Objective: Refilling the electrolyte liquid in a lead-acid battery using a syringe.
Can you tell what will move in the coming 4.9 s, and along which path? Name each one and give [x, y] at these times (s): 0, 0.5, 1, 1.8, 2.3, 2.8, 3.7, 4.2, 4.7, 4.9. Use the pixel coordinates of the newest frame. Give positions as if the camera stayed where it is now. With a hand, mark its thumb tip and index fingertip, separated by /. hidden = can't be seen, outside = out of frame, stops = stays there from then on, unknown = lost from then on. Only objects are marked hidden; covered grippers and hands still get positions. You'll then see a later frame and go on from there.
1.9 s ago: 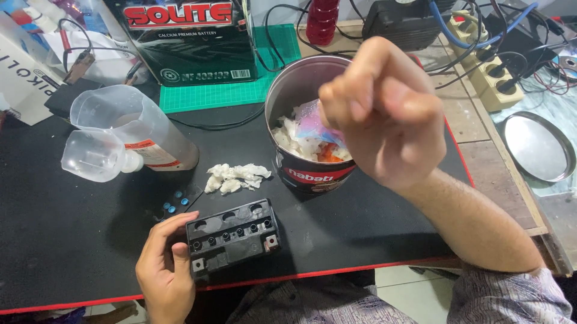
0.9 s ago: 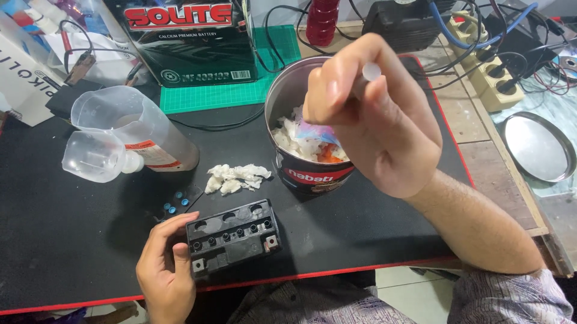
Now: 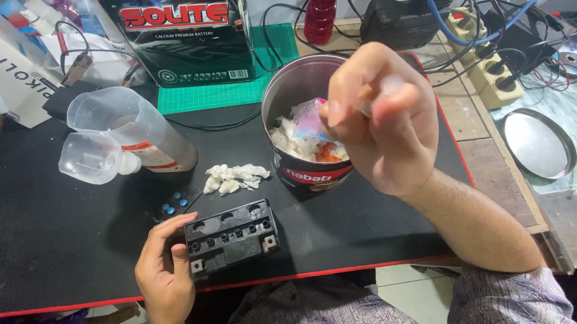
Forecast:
small clear plastic syringe: [370, 101] [373, 90] [367, 91] [375, 62] [241, 223] [235, 217] [232, 228] [236, 225] [232, 235] [230, 239]
left hand: [180, 240]/[192, 221] [181, 240]/[193, 220] [180, 239]/[193, 220] [171, 250]/[195, 218] [156, 261]/[190, 224] [156, 259]/[190, 223] [158, 258]/[175, 220] [216, 211]/[225, 222] [232, 208]/[218, 227] [234, 208]/[215, 225]
right hand: [387, 95]/[340, 112] [393, 83]/[359, 100] [381, 73]/[374, 82] [386, 88]/[363, 78] [242, 214]/[248, 214] [237, 209]/[243, 208] [226, 226]/[230, 230] [236, 219]/[245, 214] [241, 224]/[248, 222] [238, 227]/[241, 221]

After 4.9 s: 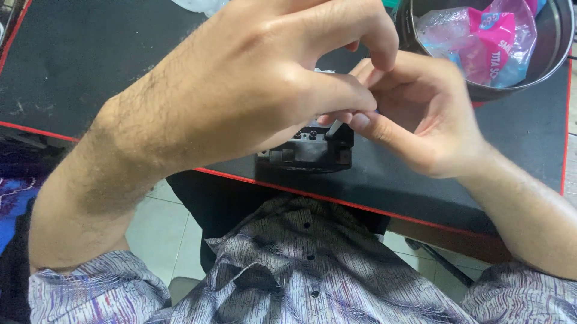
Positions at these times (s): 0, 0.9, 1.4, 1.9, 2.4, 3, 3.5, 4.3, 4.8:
small clear plastic syringe: [337, 124] [344, 117] [354, 104] stops
left hand: [367, 84]/[342, 94] [323, 75]/[334, 68] [340, 67]/[365, 58] [375, 53]/[359, 68] [378, 56]/[367, 70] [384, 42]/[367, 64] [374, 54]/[373, 71] [385, 39]/[370, 66] [400, 36]/[377, 67]
right hand: [349, 114]/[347, 112] [358, 115]/[356, 106] [360, 113]/[348, 92] [359, 109]/[355, 98] [361, 107]/[358, 97] [360, 113]/[348, 98] [360, 113]/[356, 101] [358, 110]/[348, 98] [356, 109]/[348, 97]

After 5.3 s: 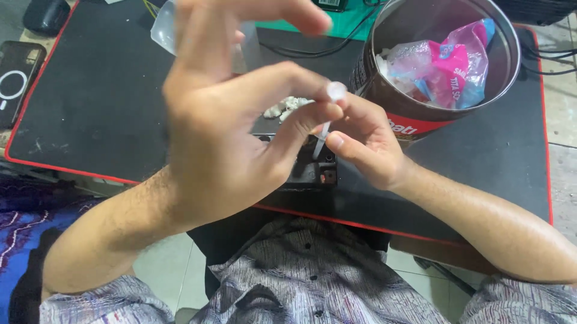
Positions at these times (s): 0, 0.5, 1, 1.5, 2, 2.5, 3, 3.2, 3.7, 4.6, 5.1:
small clear plastic syringe: [324, 132] [326, 133] [324, 133] [325, 134] [322, 135] [332, 127] [327, 130] [330, 132] [435, 94] outside outside
left hand: [337, 85]/[329, 111] [344, 84]/[333, 108] [331, 87]/[326, 114] [349, 93]/[329, 112] [329, 86]/[324, 107] [260, 149]/[236, 104] [231, 173]/[226, 134] [227, 176]/[232, 128] [229, 165]/[233, 124] [237, 160]/[241, 127] [236, 162]/[242, 128]
right hand: [332, 136]/[322, 125] [332, 136]/[329, 131] [333, 135]/[327, 130] [334, 136]/[326, 132] [332, 138]/[316, 128] [333, 136]/[315, 129] [338, 147]/[320, 119] [328, 141]/[314, 133] [408, 124]/[399, 112] unknown

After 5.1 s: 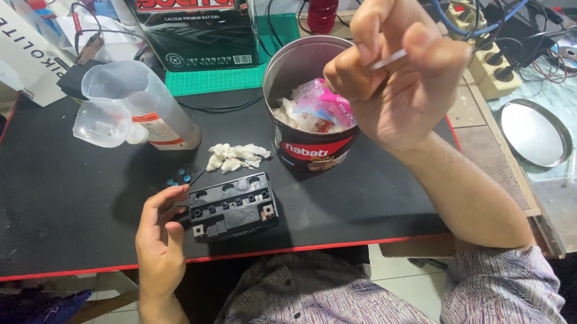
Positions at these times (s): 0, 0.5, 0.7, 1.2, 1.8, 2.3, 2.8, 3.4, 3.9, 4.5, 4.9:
small clear plastic syringe: [375, 66] [364, 73] [362, 58] [310, 64] [349, 79] [346, 98] [345, 102] [343, 104] [346, 110] [340, 110] [355, 113]
left hand: [174, 223]/[181, 190] [177, 203]/[176, 161] [272, 140]/[257, 105] [328, 62]/[304, 31] [327, 84]/[330, 85] [353, 96]/[347, 96] [350, 96]/[345, 102] [348, 98]/[348, 105] [349, 101]/[349, 103] [340, 97]/[342, 108] [340, 100]/[343, 105]
right hand: [409, 40]/[371, 55] [370, 65]/[363, 51] [364, 63]/[361, 48] [349, 50]/[321, 58] [405, 54]/[417, 74] [399, 85]/[390, 106] [389, 97]/[380, 110] [395, 99]/[395, 120] [392, 102]/[386, 119] [377, 112]/[377, 136] [407, 130]/[400, 150]

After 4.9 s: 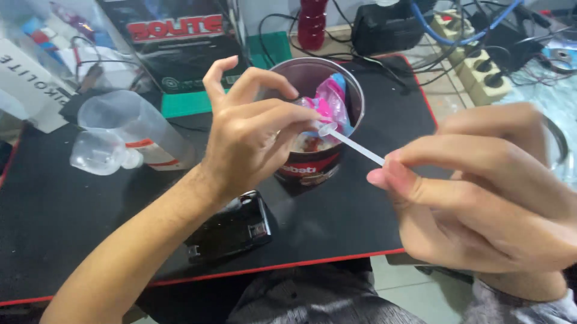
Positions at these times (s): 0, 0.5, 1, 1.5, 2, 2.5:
small clear plastic syringe: [332, 132] [324, 137] [320, 205] [245, 218] [221, 222] [225, 221]
left hand: [320, 118]/[323, 123] [330, 124]/[325, 133] [307, 190]/[317, 190] [185, 269]/[154, 246] [222, 270]/[150, 216] [225, 270]/[157, 218]
right hand: [377, 150]/[371, 168] [336, 133]/[350, 156] [339, 206]/[340, 225] [275, 240]/[282, 241] [253, 230]/[258, 230] [255, 230]/[262, 224]

